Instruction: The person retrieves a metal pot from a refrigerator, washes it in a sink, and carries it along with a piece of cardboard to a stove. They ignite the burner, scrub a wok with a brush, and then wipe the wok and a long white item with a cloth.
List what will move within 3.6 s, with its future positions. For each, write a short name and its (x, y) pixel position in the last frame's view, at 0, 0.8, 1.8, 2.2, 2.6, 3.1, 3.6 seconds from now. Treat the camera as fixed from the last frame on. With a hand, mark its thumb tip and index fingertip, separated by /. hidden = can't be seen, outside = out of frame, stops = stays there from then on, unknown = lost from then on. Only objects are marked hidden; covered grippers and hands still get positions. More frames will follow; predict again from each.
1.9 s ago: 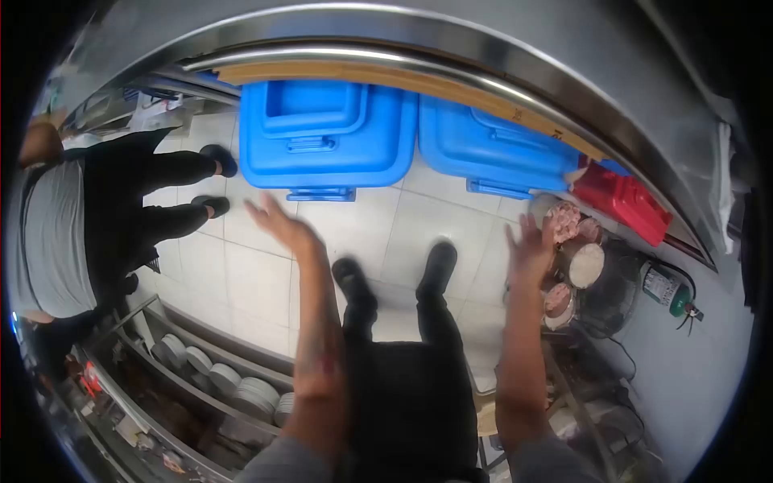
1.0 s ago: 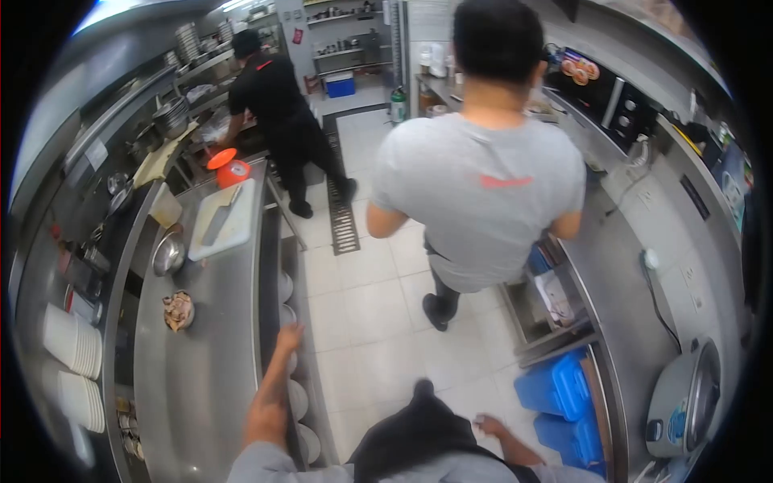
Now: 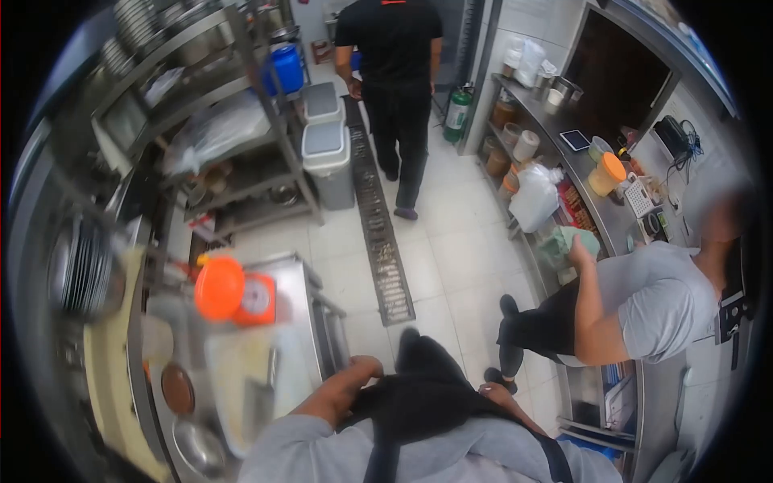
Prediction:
left hand: (383, 376)/(370, 373) (361, 120)/(355, 129) (333, 59)/(333, 61) (358, 24)/(357, 27) (401, 21)/(402, 23) (451, 2)/(451, 0) (471, 8)/(472, 9)
right hand: (480, 392)/(479, 389) (403, 91)/(404, 94) (395, 31)/(397, 34) (406, 45)/(410, 49) (440, 16)/(448, 18) (459, 13)/(467, 16) (486, 14)/(491, 16)

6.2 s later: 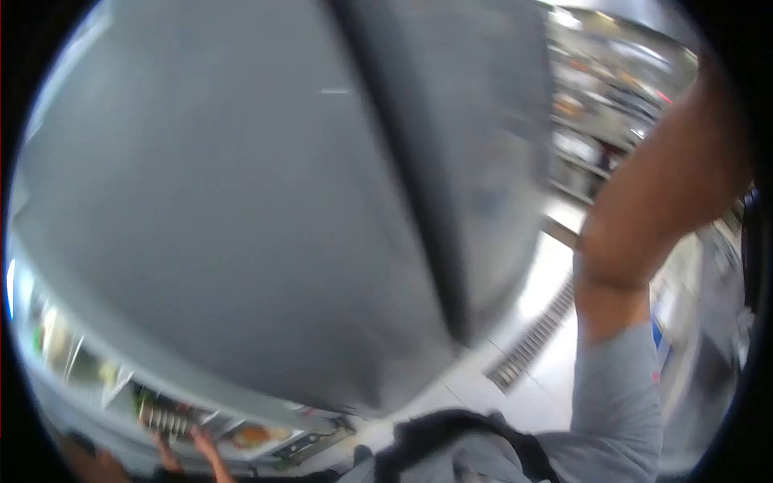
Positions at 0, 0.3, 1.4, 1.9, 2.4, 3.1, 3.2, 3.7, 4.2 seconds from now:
large flattened cardboard box: hidden hidden (617, 207) (637, 168) (650, 136) hidden hidden hidden hidden
small cardboard strip: hidden hidden (691, 328) (682, 350) (646, 390) (488, 311) (458, 316) (575, 385) (563, 361)

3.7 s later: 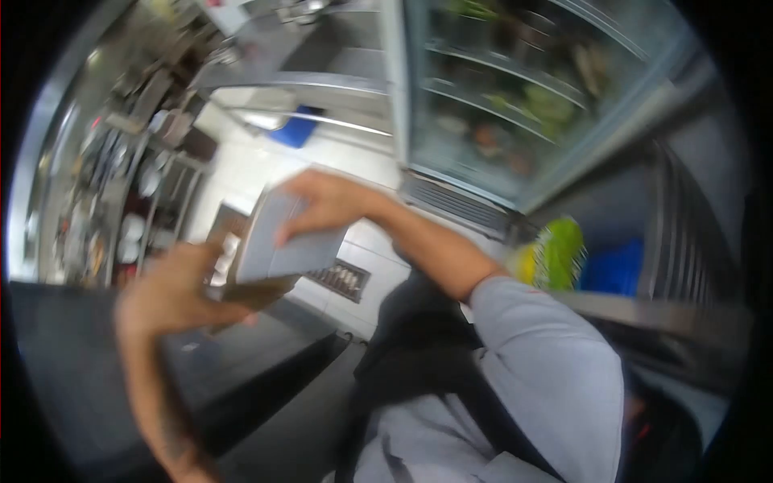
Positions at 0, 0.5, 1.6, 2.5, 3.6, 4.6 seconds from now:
small cardboard strip: (280, 242) (289, 244) (168, 297) (218, 235) (242, 84) (208, 84)
glass refrigerator door: (519, 97) (522, 98) (483, 53) (483, 53) (483, 53) hidden
small metal pot: hidden (467, 139) (460, 121) hidden (299, 36) (332, 43)
left hand: (221, 296)/(212, 260) (289, 274)/(288, 265) (160, 238)/(156, 227) (218, 242)/(229, 230) (219, 86)/(225, 91) (196, 84)/(198, 90)
right hand: (281, 245)/(268, 227) (679, 52)/(691, 76) (457, 147)/(466, 137) (465, 302)/(468, 294) (310, 52)/(324, 51) (357, 18)/(363, 16)

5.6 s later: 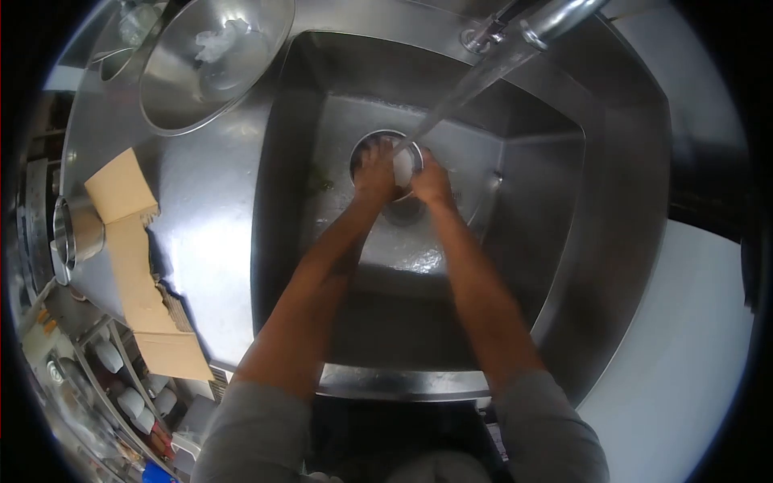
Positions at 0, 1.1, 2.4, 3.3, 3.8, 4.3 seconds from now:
left hand: (401, 183)/(386, 143) (399, 165)/(397, 150) (365, 143)/(365, 141) (361, 150)/(363, 135) (366, 149)/(363, 134) (364, 148)/(371, 135)
right hand: (415, 173)/(420, 151) (420, 162)/(422, 140) (383, 188)/(382, 175) (381, 175)/(382, 171) (376, 178)/(378, 173) (383, 209)/(390, 191)

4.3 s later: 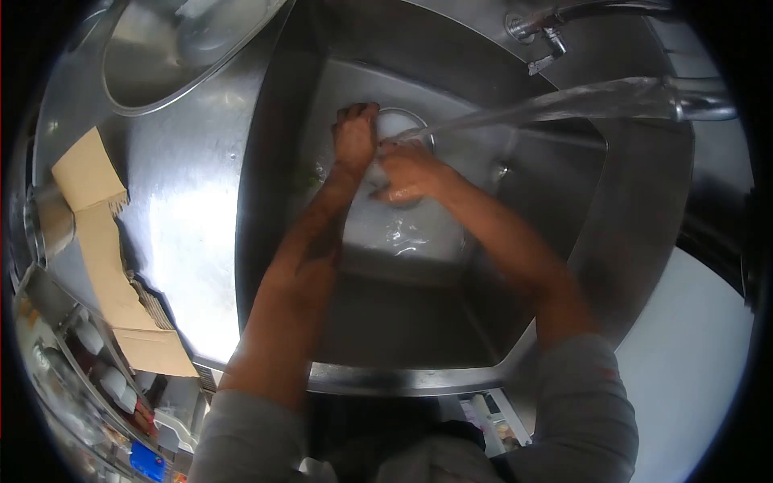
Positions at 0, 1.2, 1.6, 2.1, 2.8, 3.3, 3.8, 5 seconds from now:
small metal pot: (397, 145) (399, 151) (395, 151) (398, 150) (396, 151) (398, 131) (407, 128) (397, 152)
left hand: (366, 123)/(375, 109) (372, 124)/(384, 109) (375, 121)/(387, 109) (380, 121)/(390, 108) (377, 123)/(391, 106) (367, 129)/(362, 106) (381, 113)/(381, 96) (369, 144)/(370, 123)
right hand: (383, 194)/(390, 173) (403, 202)/(411, 176) (390, 202)/(398, 180) (389, 188)/(388, 171) (396, 168)/(397, 160) (387, 144)/(393, 138) (402, 131)/(406, 130) (391, 135)/(407, 126)

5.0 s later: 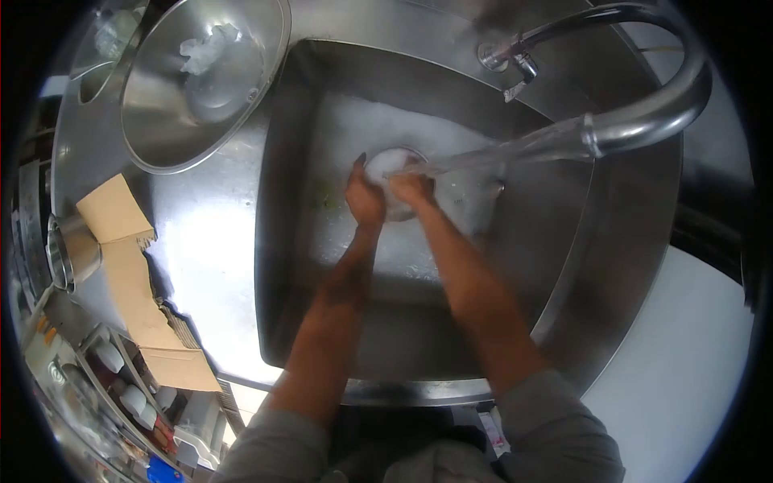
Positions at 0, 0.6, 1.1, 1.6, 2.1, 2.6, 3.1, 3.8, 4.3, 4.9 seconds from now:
small metal pot: (395, 182) (402, 186) (404, 191) (405, 182) (401, 193) (439, 201) (401, 193) (420, 224) (428, 174) (412, 188)
left hand: (368, 177)/(368, 157) (372, 172)/(372, 163) (373, 176)/(373, 157) (383, 175)/(371, 155) (402, 196)/(405, 178) (459, 171)/(439, 170) (384, 126)/(378, 88) (450, 186)/(459, 165) (431, 167)/(429, 137) (396, 171)/(391, 148)
right hand: (388, 167)/(404, 156) (389, 203)/(392, 201) (388, 201)/(394, 199) (393, 156)/(383, 161) (403, 131)/(392, 124) (481, 164)/(488, 166) (469, 221)/(456, 199) (470, 202)/(456, 173) (407, 179)/(401, 163) (401, 169)/(402, 165)

